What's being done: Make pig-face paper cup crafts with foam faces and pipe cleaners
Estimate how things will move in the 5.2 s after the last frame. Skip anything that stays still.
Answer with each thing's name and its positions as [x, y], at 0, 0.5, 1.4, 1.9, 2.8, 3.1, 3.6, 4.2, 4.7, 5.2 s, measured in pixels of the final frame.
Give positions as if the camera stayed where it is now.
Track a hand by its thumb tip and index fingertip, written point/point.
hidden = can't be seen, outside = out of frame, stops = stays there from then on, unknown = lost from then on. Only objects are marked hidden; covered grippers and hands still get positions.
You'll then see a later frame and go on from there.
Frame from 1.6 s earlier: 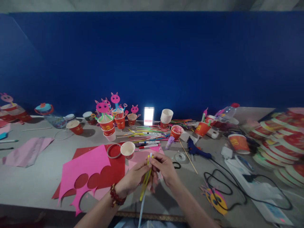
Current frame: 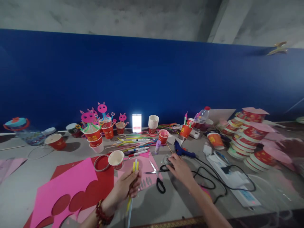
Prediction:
bundle of yellow and pale blue straws: [133, 187] [132, 183] [133, 177] [133, 178] [133, 179] [134, 178] [133, 178] [128, 176] [131, 174] [136, 171]
roll of clear tape: [168, 160] [156, 173] [142, 166] [142, 165] [142, 167] [142, 167] [141, 167] [143, 167] [144, 165] [145, 166]
left hand: [139, 170]/[139, 177] [138, 167]/[143, 171] [133, 163]/[136, 168] [133, 164]/[136, 169] [133, 164]/[137, 170] [133, 164]/[136, 169] [133, 163]/[135, 168] [133, 161]/[134, 168] [139, 170]/[140, 166] [139, 173]/[139, 166]
right hand: [170, 164]/[169, 163] [163, 179]/[158, 178] [145, 167]/[145, 169] [146, 167]/[145, 170] [147, 171]/[146, 173] [148, 172]/[147, 173] [146, 172]/[144, 173] stops

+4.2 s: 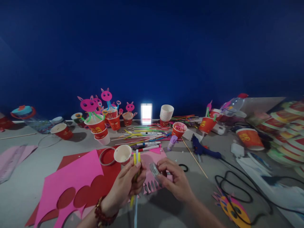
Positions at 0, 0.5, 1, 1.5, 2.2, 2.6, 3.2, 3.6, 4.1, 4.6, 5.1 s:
bundle of yellow and pale blue straws: [136, 181] [140, 177] [146, 172] [144, 175] [132, 184] [133, 181] [134, 183] [132, 184] [134, 180] [148, 192] [149, 191]
roll of clear tape: [155, 171] [157, 169] [158, 170] [156, 171] [160, 169] [156, 175] [163, 181] [163, 181] [167, 171] [168, 179] [169, 177]
left hand: [142, 162]/[144, 170] [149, 172]/[151, 167] [150, 175]/[150, 166] [149, 176]/[152, 174] [144, 170]/[141, 177] [149, 174]/[145, 171] [149, 176]/[144, 181] [147, 174]/[141, 178] [142, 161]/[144, 162] [157, 174]/[156, 183] [161, 176]/[160, 185]
right hand: [156, 175]/[158, 175] [155, 176]/[160, 179] [157, 177]/[159, 177] [157, 176]/[160, 179] [155, 173]/[164, 176] [154, 185]/[159, 183] [156, 191]/[168, 187] [156, 186]/[155, 177] [167, 171]/[167, 178] [162, 177]/[164, 181] [160, 175]/[162, 179]

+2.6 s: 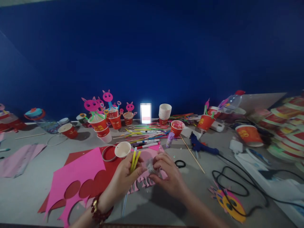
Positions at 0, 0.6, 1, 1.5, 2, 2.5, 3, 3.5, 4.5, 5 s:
bundle of yellow and pale blue straws: [131, 172] [131, 173] [129, 174] [132, 171] [145, 182] [146, 182] [146, 182] [146, 183] [147, 188] [145, 186]
roll of clear tape: [152, 167] [158, 172] [158, 172] [161, 163] [163, 170] [164, 168] [163, 168] [163, 168] [162, 171] [162, 169]
left hand: [146, 166]/[142, 163] [145, 167]/[140, 172] [143, 165]/[139, 170] [140, 154]/[142, 156] [153, 166]/[153, 175] [156, 167]/[156, 177] [157, 168]/[157, 178] [157, 169]/[157, 180] [161, 177]/[159, 190] [159, 173]/[158, 184]
right hand: [150, 176]/[155, 174] [151, 179]/[163, 177] [152, 176]/[151, 169] [161, 163]/[162, 169] [156, 167]/[159, 172] [155, 166]/[157, 171] [154, 165]/[157, 170] [154, 164]/[158, 168] [157, 172]/[153, 171] [154, 169]/[156, 170]

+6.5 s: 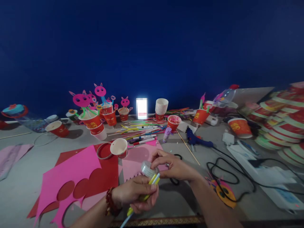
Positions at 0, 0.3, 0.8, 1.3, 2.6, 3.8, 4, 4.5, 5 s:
bundle of yellow and pale blue straws: [143, 195] [144, 196] [142, 199] [140, 196] [139, 181] [138, 185] [138, 184] [148, 184] [154, 183]
roll of clear tape: [149, 170] [149, 170] [148, 170] [145, 168] [155, 166] [160, 165] [154, 160] [152, 157] [153, 156]
black-handled scissors: [171, 170] [171, 170] [171, 170] [171, 170] [171, 170] [171, 170] [171, 170] [168, 163] [179, 173]
left hand: [157, 185]/[154, 201] [158, 186]/[154, 204] [161, 180]/[157, 195] [155, 171]/[154, 184] [145, 160]/[147, 176] [144, 160]/[142, 162] [145, 159]/[142, 159] [146, 158]/[144, 159] [147, 161]/[146, 162]
right hand: [158, 179]/[150, 171] [157, 179]/[150, 173] [151, 181]/[151, 174] [148, 181]/[148, 173] [158, 170]/[160, 168] [156, 166]/[160, 167] [157, 156]/[157, 159] [178, 173]/[176, 162] [185, 179]/[186, 178]

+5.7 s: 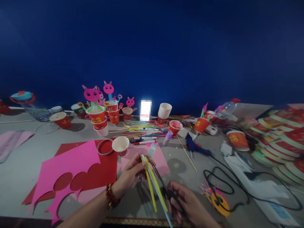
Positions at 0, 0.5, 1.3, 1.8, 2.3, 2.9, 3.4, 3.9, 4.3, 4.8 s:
bundle of yellow and pale blue straws: [152, 181] [154, 185] [150, 181] [153, 182] [152, 181] [148, 192] [147, 192] [148, 195] [147, 195] [149, 191]
roll of clear tape: [152, 151] [159, 156] [155, 155] [155, 151] [149, 153] [155, 164] [156, 165] [156, 169] [158, 170] [166, 162]
black-handled scissors: [164, 186] [162, 181] [174, 176] [181, 171] [183, 169] stops
left hand: [148, 161]/[147, 162] [152, 166]/[151, 166] [149, 160]/[149, 162] [152, 161]/[151, 154] [151, 164]/[153, 161] [151, 179]/[151, 177] [152, 181]/[149, 179] [153, 184]/[152, 184] [153, 184]/[152, 183] [152, 176]/[153, 175]
right hand: [168, 197]/[172, 200] [164, 188]/[167, 193] [175, 181]/[177, 189] [176, 165]/[178, 166] [151, 161]/[148, 161] [159, 158]/[155, 157] [156, 166]/[155, 162] [158, 165]/[156, 165] [159, 163]/[157, 166] [169, 156]/[168, 159]

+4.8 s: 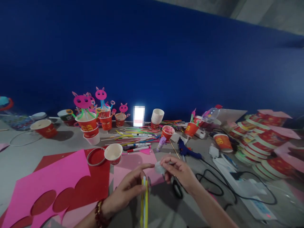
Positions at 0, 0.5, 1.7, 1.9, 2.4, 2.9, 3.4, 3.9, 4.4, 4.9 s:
bundle of yellow and pale blue straws: [144, 203] [142, 194] [144, 191] [144, 190] [145, 190] [146, 190] [146, 184] [146, 183] [154, 165] [181, 164]
roll of clear tape: [161, 169] [167, 159] [169, 157] stops
paper cup with white interior: [114, 154] [114, 154] [114, 154] [114, 154] [114, 154] [114, 154] [114, 154] [114, 154] [114, 153] [129, 167]
left hand: [147, 185]/[148, 184] [143, 176]/[143, 176] [149, 174]/[152, 174] [149, 173]/[149, 177] [151, 177]/[152, 180] [153, 182]/[154, 183] [153, 183]/[154, 181] [151, 179]/[155, 180] [118, 162]/[111, 140] [127, 177]/[130, 155]
right hand: [163, 162]/[162, 165] [169, 156]/[167, 157] [145, 168]/[149, 167] [146, 163]/[150, 169] [144, 168]/[148, 172] [145, 166]/[149, 173] [146, 165]/[148, 168] [146, 167]/[146, 168] [161, 154]/[158, 155] [186, 165]/[185, 160]

